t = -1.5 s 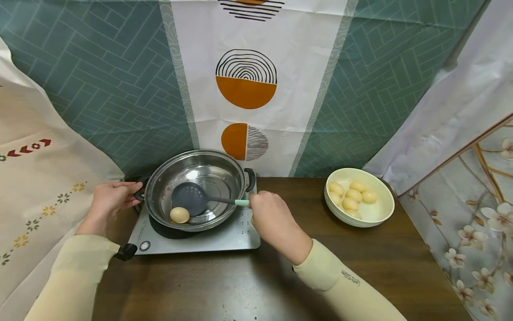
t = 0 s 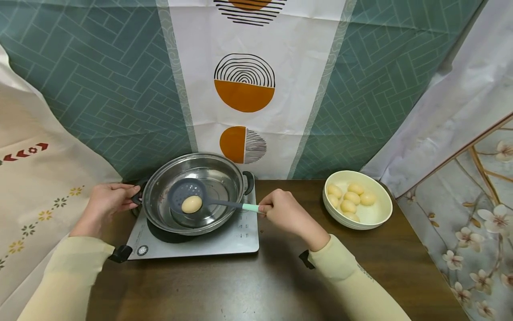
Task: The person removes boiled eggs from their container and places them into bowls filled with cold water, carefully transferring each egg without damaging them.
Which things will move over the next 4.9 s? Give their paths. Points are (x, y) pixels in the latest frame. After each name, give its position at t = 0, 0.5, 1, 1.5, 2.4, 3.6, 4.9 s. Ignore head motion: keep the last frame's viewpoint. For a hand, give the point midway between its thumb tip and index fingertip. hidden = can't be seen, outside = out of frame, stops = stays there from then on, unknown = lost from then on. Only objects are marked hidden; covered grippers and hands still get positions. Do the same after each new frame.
gray slotted spoon with mint handle: (222, 202) (234, 191) (244, 191) (278, 184) (335, 184) (383, 208) (388, 211)
pale brown boiled egg: (192, 204) (206, 189) (214, 189) (246, 177) (304, 169) (355, 193) (357, 199)
right hand: (258, 212) (270, 203) (279, 204) (311, 202) (369, 205) (416, 233) (424, 235)

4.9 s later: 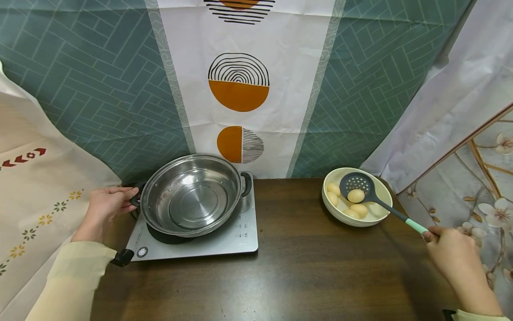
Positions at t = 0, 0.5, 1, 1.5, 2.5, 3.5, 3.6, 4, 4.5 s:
gray slotted spoon with mint handle: (387, 207) (387, 206) (388, 206) (389, 206) (367, 196) (307, 202) (308, 203) (309, 203) (299, 207)
pale brown boiled egg: (356, 196) (355, 196) (350, 193) (345, 205) stops
right hand: (424, 231) (426, 232) (424, 232) (427, 235) (398, 224) (328, 225) (329, 226) (325, 226) (309, 235)

